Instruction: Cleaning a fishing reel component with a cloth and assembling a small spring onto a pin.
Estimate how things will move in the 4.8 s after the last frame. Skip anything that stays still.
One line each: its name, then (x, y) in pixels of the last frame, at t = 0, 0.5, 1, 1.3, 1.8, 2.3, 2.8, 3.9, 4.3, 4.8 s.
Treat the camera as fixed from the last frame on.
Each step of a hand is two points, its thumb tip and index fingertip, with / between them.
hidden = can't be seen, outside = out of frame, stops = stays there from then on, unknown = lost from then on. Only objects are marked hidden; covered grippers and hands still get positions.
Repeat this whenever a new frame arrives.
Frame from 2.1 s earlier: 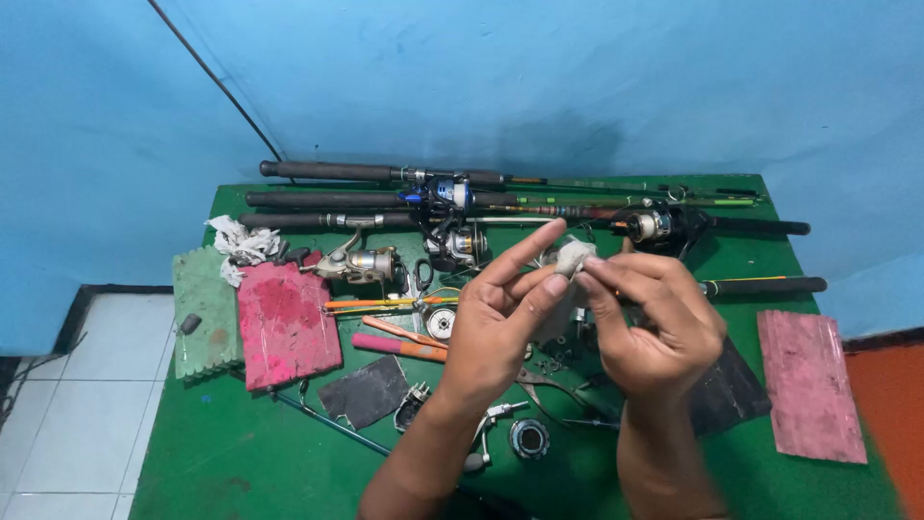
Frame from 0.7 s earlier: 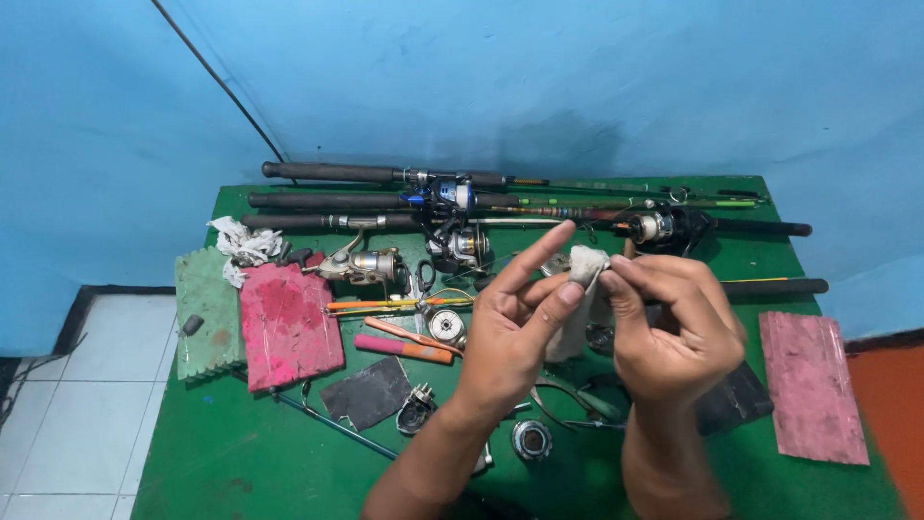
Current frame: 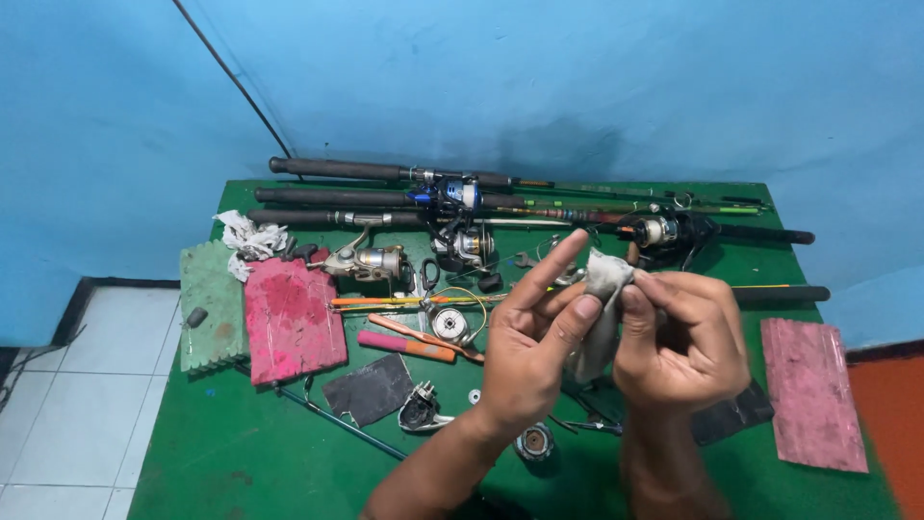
stained grey-white cloth: (602, 296) (602, 291) (599, 284) (601, 285) (604, 285) (612, 290) (622, 303) (589, 286) (526, 289) (425, 264)
left hand: (589, 304)/(577, 234) (589, 304)/(575, 236) (585, 302)/(573, 237) (588, 304)/(578, 242) (585, 310)/(579, 252) (589, 315)/(589, 255) (601, 318)/(603, 260) (582, 295)/(574, 239) (493, 259)/(483, 204) (387, 275)/(409, 248)
right hand: (634, 284)/(644, 282) (631, 272)/(641, 267) (611, 286)/(629, 282) (625, 279)/(637, 278) (612, 294)/(629, 293) (615, 301)/(632, 303) (645, 294)/(660, 296) (627, 269)/(631, 263) (615, 284)/(614, 274) (486, 357)/(478, 353)

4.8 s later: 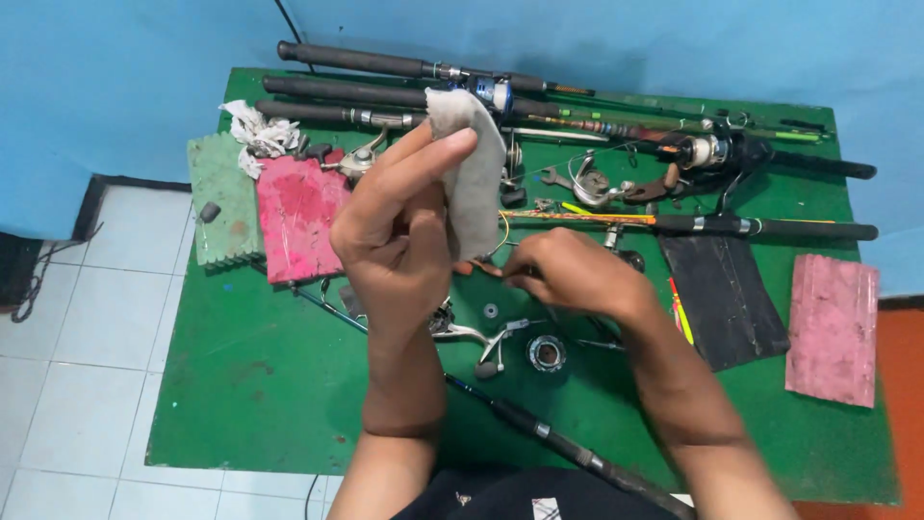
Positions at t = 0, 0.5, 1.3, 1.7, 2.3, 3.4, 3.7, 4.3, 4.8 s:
stained grey-white cloth: (474, 170) (491, 229) (420, 166) (422, 168) (457, 184) (591, 205) (612, 236) (602, 233) (601, 242)
metal pin with spiral gear end: hidden hidden (538, 254) (538, 254) (531, 251) (680, 178) (656, 194) (651, 193) (643, 203)
left hand: (427, 182)/(457, 148) (457, 203)/(469, 184) (378, 164)/(377, 124) (360, 165)/(398, 142) (397, 160)/(448, 164) (572, 173)/(606, 149) (601, 192)/(628, 169) (604, 202)/(607, 171) (610, 214)/(608, 178)
right hand: (515, 285)/(506, 281) (503, 295)/(505, 289) (591, 251)/(587, 244) (554, 252)/(551, 246) (551, 252)/(549, 251) (688, 186)/(702, 189) (662, 199)/(671, 183) (670, 197)/(671, 188) (667, 204)/(645, 229)

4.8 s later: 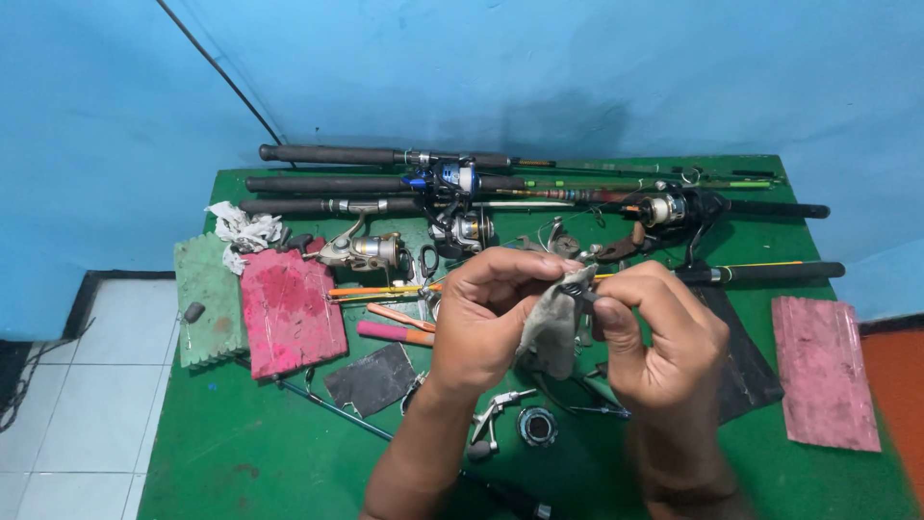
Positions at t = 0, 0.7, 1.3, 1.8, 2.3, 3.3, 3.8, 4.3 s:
stained grey-white cloth: (553, 325) (559, 341) (554, 332) (528, 315) (538, 305) (536, 317) (547, 302) (599, 291)
metal pin with spiral gear end: (580, 292) (586, 314) (579, 294) (555, 267) (560, 263) (561, 260) (581, 255) (548, 260)
left hand: (556, 300)/(553, 266) (561, 312)/(558, 293) (557, 297)/(551, 281) (530, 274)/(528, 249) (543, 272)/(519, 250) (533, 268)/(517, 252) (551, 268)/(549, 247) (559, 270)/(562, 245)
right hand: (599, 293)/(590, 311) (604, 327)/(608, 338) (587, 308)/(592, 317) (562, 275)/(565, 294) (559, 270)/(559, 281) (572, 274)/(565, 306) (562, 274)/(581, 278) (555, 275)/(568, 267)

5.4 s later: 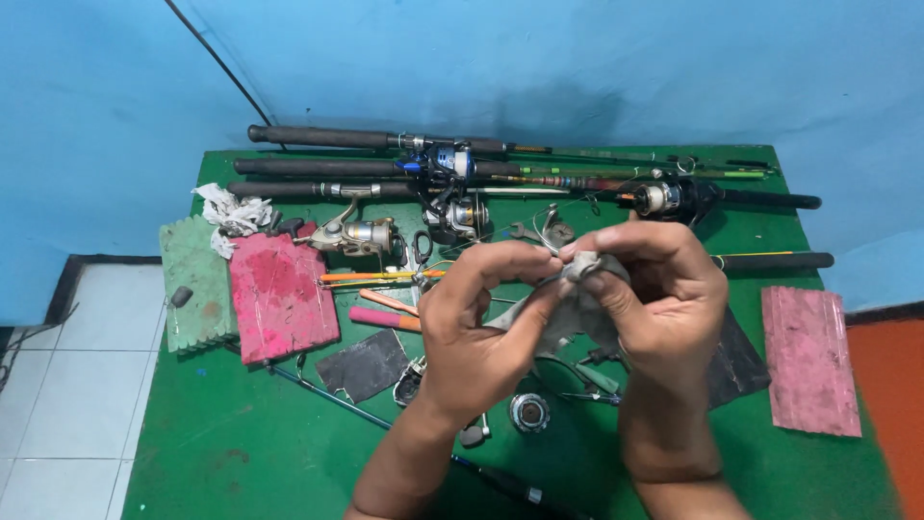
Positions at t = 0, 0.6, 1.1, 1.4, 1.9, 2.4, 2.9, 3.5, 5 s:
stained grey-white cloth: (580, 296) (577, 318) (566, 308) (579, 303) (596, 275) (591, 282) (582, 278) (580, 305) (556, 309)
left hand: (563, 283)/(544, 260) (561, 278)/(565, 260) (545, 270)/(543, 261) (555, 281)/(554, 269) (542, 272)/(542, 273) (548, 276)/(552, 272) (555, 281)/(555, 268) (551, 288)/(553, 277) (548, 283)/(550, 276)
right hand: (583, 274)/(608, 244) (597, 266)/(593, 259) (587, 266)/(580, 250) (594, 258)/(600, 245) (650, 231)/(657, 229) (639, 254)/(635, 226) (615, 258)/(599, 236) (591, 267)/(598, 253) (576, 270)/(577, 264)

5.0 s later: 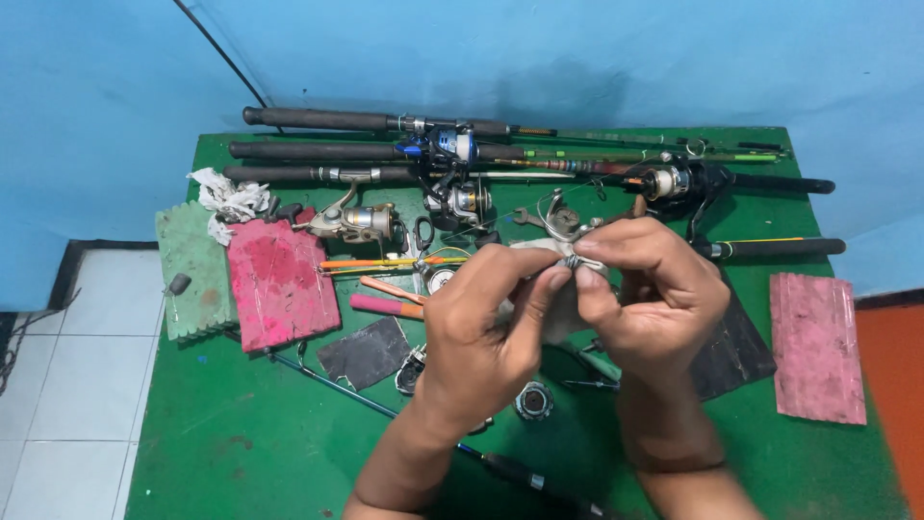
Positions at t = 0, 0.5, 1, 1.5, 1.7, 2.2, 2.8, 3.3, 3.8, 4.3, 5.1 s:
stained grey-white cloth: (563, 300) (595, 306) (560, 286) (580, 311) (592, 316) (596, 275) (572, 268) (569, 256) (569, 255) (568, 268) (563, 235)
metal pin with spiral gear end: (570, 261) (587, 258) (561, 243) (586, 270) (593, 270) (565, 248) (578, 229) (569, 230) (569, 225) (562, 239) (550, 236)
left hand: (556, 274)/(558, 266) (570, 279)/(574, 258) (552, 252)/(558, 249) (567, 281)/(584, 275) (566, 277)/(592, 274) (548, 256)/(556, 251) (566, 236)/(573, 232) (568, 238)/(569, 229) (550, 226)/(557, 223) (572, 249)/(546, 202) (556, 239)/(552, 223)
right hand: (584, 259)/(585, 253) (610, 256)/(609, 251) (563, 248)/(579, 236) (587, 270)/(606, 268) (599, 268)/(609, 261) (639, 236)/(632, 215) (592, 224)/(597, 212) (596, 220)/(593, 211) (598, 203)/(581, 192) (585, 225)/(582, 207) (561, 240)/(586, 226)

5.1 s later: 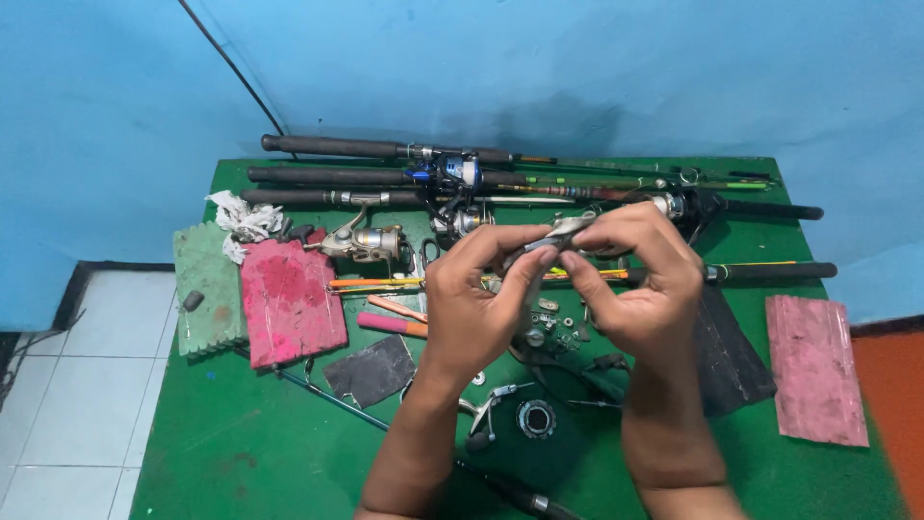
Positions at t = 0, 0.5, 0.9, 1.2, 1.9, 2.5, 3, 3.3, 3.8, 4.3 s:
stained grey-white cloth: (556, 243) (540, 281) (524, 267) (526, 286) (534, 262) (540, 270) (535, 272) (538, 276) (546, 284) (545, 284)
metal pin with spiral gear end: (544, 244) (560, 256) (565, 252) (564, 251) (566, 256) (575, 262) (566, 267) (567, 273) (583, 284) (586, 289)
left hand: (550, 246)/(546, 232) (555, 260)/(551, 231) (510, 237)/(511, 218) (503, 242)/(501, 244) (508, 254)/(505, 252) (542, 265)/(526, 214) (536, 267)/(520, 228) (539, 273)/(518, 244) (548, 282)/(520, 257) (549, 285)/(523, 257)
right hand: (555, 248)/(576, 236) (574, 261)/(584, 251) (576, 259)/(590, 249) (572, 257)/(592, 248) (582, 266)/(597, 255) (596, 250)/(582, 300) (573, 265)/(555, 312) (571, 277)/(566, 307) (578, 292)/(583, 298) (577, 296)/(589, 298)

